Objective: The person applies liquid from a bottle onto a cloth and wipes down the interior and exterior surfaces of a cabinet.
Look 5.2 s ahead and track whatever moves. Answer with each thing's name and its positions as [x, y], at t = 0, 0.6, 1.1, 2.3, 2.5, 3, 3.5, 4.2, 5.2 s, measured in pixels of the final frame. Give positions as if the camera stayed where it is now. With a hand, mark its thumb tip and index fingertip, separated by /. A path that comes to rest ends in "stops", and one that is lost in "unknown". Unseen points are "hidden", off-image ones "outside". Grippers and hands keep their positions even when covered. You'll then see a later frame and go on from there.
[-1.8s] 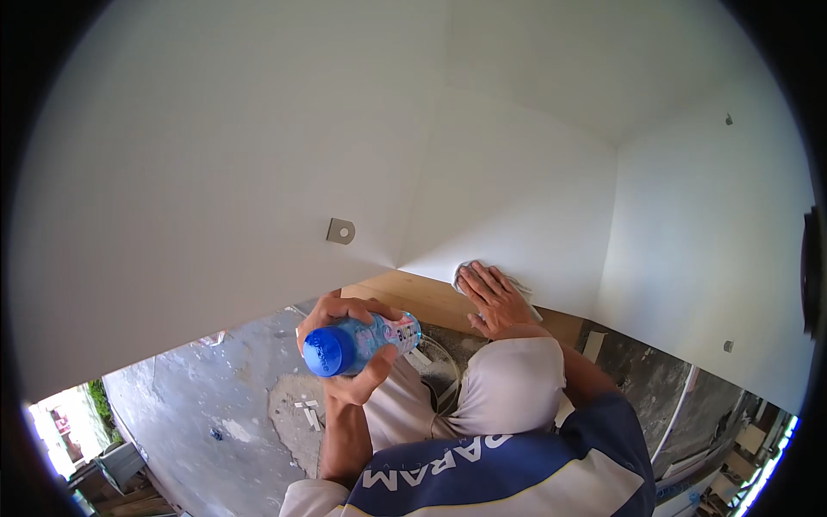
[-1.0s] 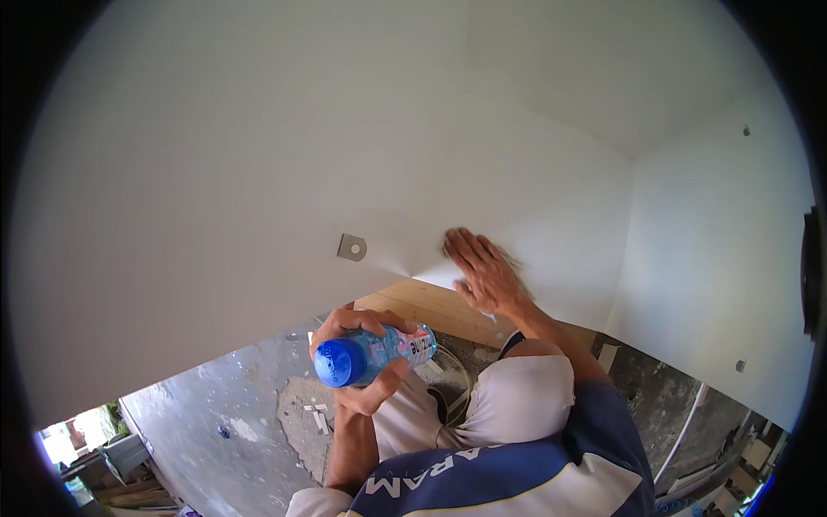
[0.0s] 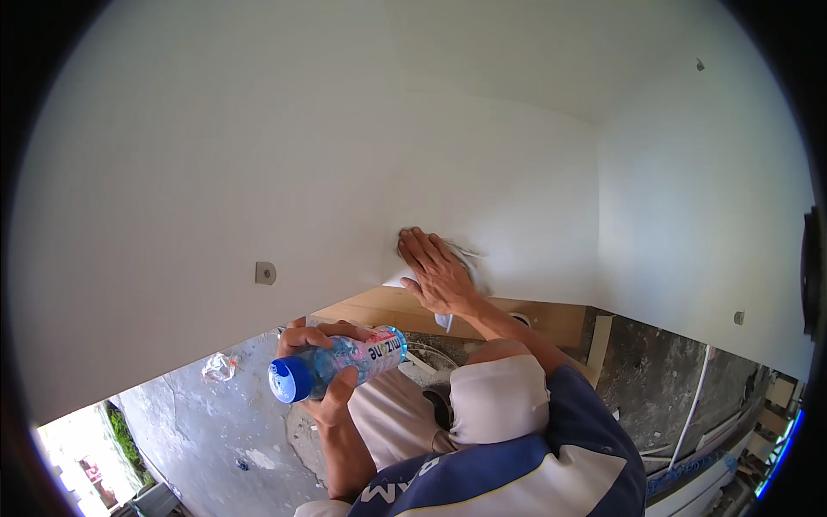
white cloth rag: [442, 265] [434, 274] [477, 286] [521, 300] [488, 291] [503, 292] [501, 292] [514, 294] [455, 271]
right hand: [410, 271]/[413, 234] [409, 305]/[401, 269] [455, 312]/[446, 278] [509, 316]/[495, 300] [476, 314]/[465, 300] [489, 304]/[479, 294] [484, 303]/[475, 295] [493, 305]/[486, 296] [435, 298]/[438, 262]

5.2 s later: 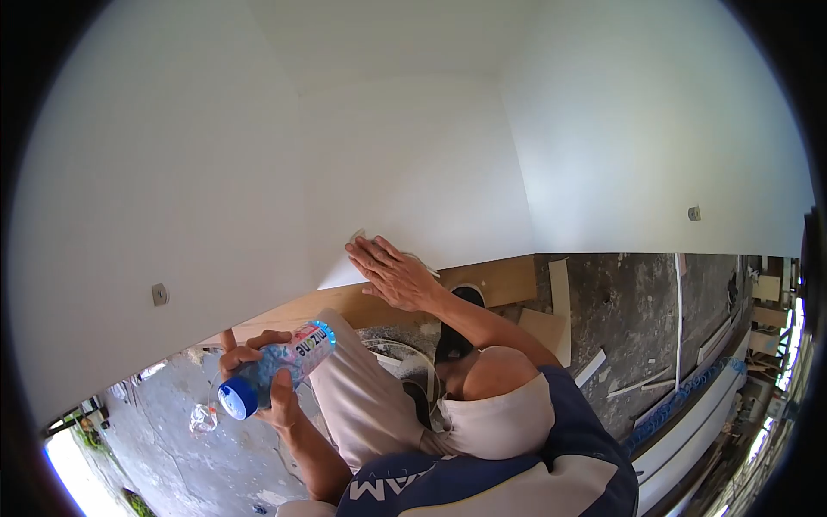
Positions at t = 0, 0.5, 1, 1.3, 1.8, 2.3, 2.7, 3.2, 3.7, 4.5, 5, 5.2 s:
clear plastic bottle with blue cap: [277, 368] [332, 389] [379, 326] [393, 321] [393, 322] [386, 315] [386, 306] [383, 307] [390, 306] [377, 303] [414, 231] [389, 211]
white cloth rag: [381, 256] [452, 245] [511, 227] [527, 228] [523, 206] [438, 150] [487, 116] [503, 163] [439, 127] [486, 151] [558, 196] [519, 228]
left hand: [286, 370]/[252, 349] [340, 391]/[305, 373] [405, 325]/[386, 309] [416, 325]/[403, 306] [415, 326]/[401, 307] [409, 319]/[397, 299] [411, 311]/[400, 288] [410, 314]/[397, 292] [415, 314]/[403, 292] [406, 305]/[389, 290] [452, 255]/[418, 212] [461, 228]/[427, 172]
right hand: [370, 288]/[362, 251] [422, 274]/[445, 233] [476, 240]/[511, 212] [482, 247]/[516, 217] [495, 228]/[516, 203] [417, 157]/[407, 136] [442, 99]/[455, 78] [472, 135]/[502, 122] [397, 105]/[421, 83] [525, 293]/[529, 279] [586, 216]/[579, 162] [565, 219]/[540, 145]

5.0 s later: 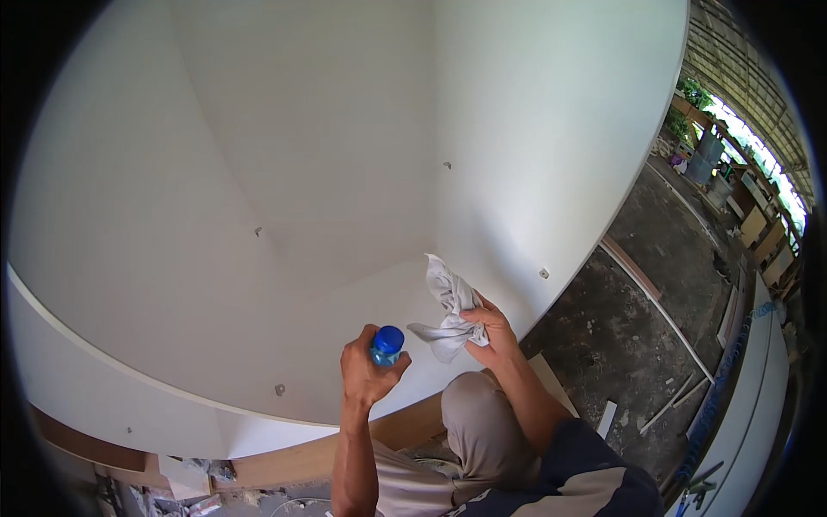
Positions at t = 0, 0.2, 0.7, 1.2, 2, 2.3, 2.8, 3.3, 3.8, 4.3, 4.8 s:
clear plastic bottle with blue cap: [385, 348] [370, 340] [362, 357] [357, 357] [339, 346] [357, 360] [396, 357] [386, 377] [371, 370] [367, 372] [371, 380]
white cloth rag: [450, 310] [431, 332] [430, 342] [431, 347] [432, 341] [430, 337] [522, 208] [628, 195] [667, 130] [620, 193] [655, 99]
left hand: [404, 354]/[385, 340] [401, 339]/[381, 321] [403, 347]/[385, 334] [395, 353]/[383, 339] [372, 341]/[366, 331] [395, 353]/[382, 339] [415, 341]/[398, 341] [397, 358]/[385, 359] [383, 360]/[370, 359] [384, 367]/[365, 360] [389, 385]/[366, 374]
right hand: [467, 312]/[456, 288] [447, 318]/[429, 292] [441, 334]/[424, 303] [440, 342]/[421, 309] [444, 344]/[421, 307] [440, 329]/[420, 303] [548, 184]/[533, 142] [611, 220]/[591, 186] [645, 159]/[608, 138] [635, 166]/[605, 157] [653, 135]/[621, 116]

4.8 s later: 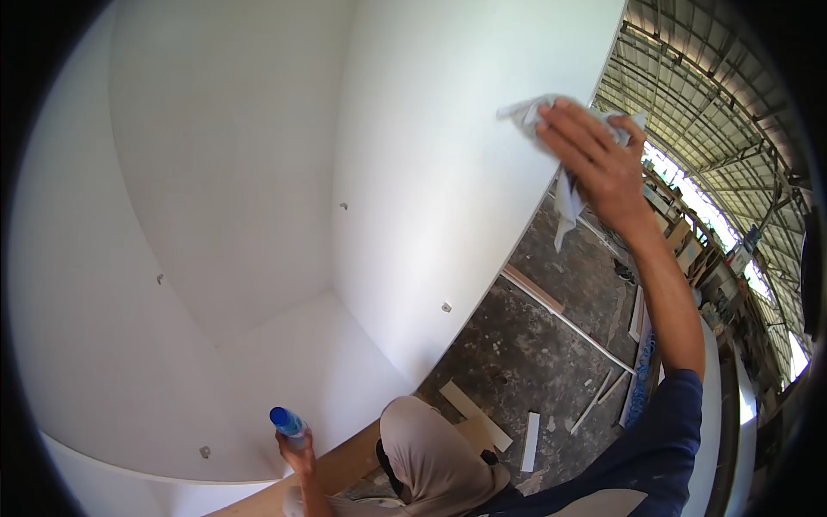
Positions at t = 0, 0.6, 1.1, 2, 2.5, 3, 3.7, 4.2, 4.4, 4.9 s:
white cloth rag: [566, 140] [503, 236] outside [362, 164] [353, 101] [328, 232] [370, 228] [359, 246] [354, 298] [400, 374]
right hand: [560, 172]/[530, 157] [505, 257]/[490, 220] outside [346, 164]/[349, 147] [319, 99]/[333, 73] [317, 243]/[323, 223] [374, 257]/[374, 230] [363, 264]/[361, 243] [351, 291]/[348, 278] [400, 381]/[397, 366]

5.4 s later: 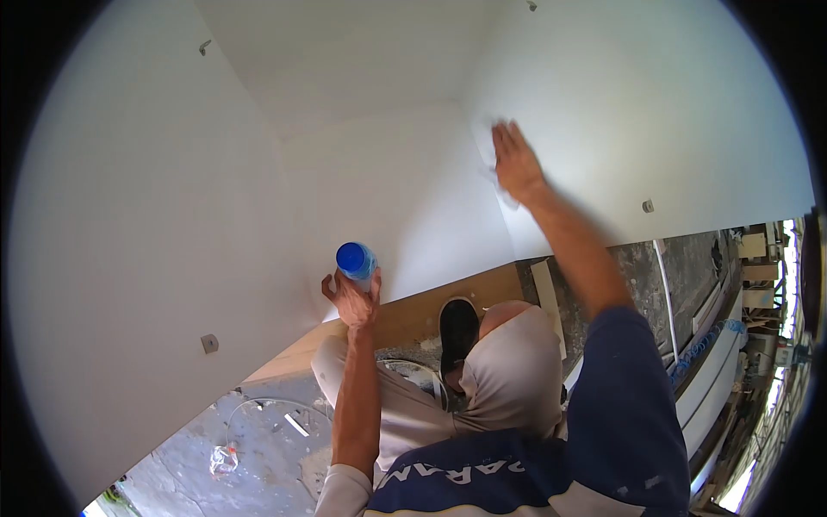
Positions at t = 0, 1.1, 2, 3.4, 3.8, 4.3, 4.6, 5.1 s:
white cloth rag: [501, 162] [605, 231] [568, 242] [612, 237] [572, 250] [546, 318] [562, 342] [565, 330]
left hand: [378, 270]/[345, 262] [377, 271]/[344, 262] [379, 272]/[346, 264] [393, 292]/[345, 269] [489, 272]/[484, 268] [565, 250]/[564, 249] stops
right hand: [505, 175]/[505, 151] [597, 262]/[592, 234] [570, 266]/[562, 245] [606, 258]/[597, 238] [576, 267]/[567, 249] [551, 321]/[548, 307] [554, 356]/[558, 342] [562, 342]/[567, 327]

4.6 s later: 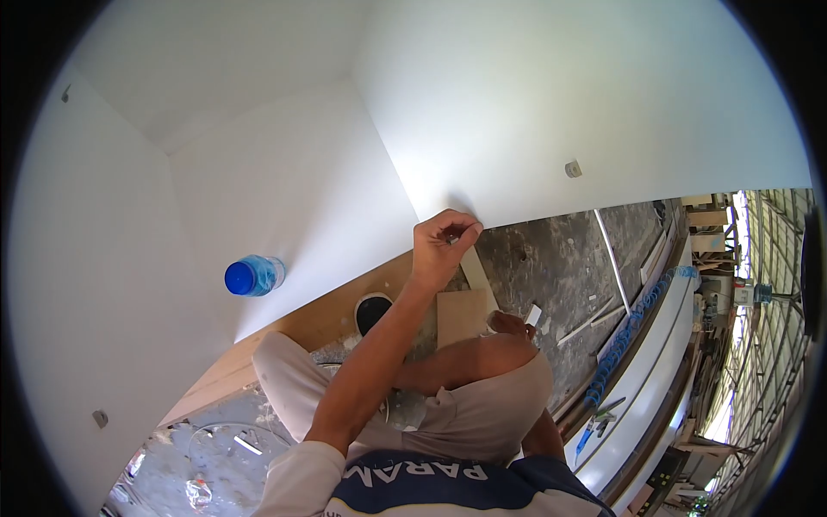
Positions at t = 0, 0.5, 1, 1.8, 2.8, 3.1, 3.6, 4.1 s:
clear plastic bottle with blue cap: [255, 275] [255, 275] [255, 275] [255, 275] [255, 275] [255, 275] [231, 380] [258, 447]
white cloth rag: [495, 321] [496, 308] [505, 309] [508, 305] [409, 231] [390, 195] [343, 253] [229, 286]
left hand: [478, 230]/[478, 228] [476, 228]/[476, 226] [477, 229]/[477, 227] [475, 228]/[476, 229] [282, 308]/[261, 299] [283, 273]/[239, 257] [263, 368]/[214, 351] [288, 439]/[236, 425]
right hand: [489, 337]/[491, 321] [493, 321]/[496, 305] [507, 321]/[511, 306] [515, 316]/[512, 301] [399, 227]/[397, 202] [399, 206]/[397, 176] [355, 273]/[348, 243] [234, 286]/[215, 266]

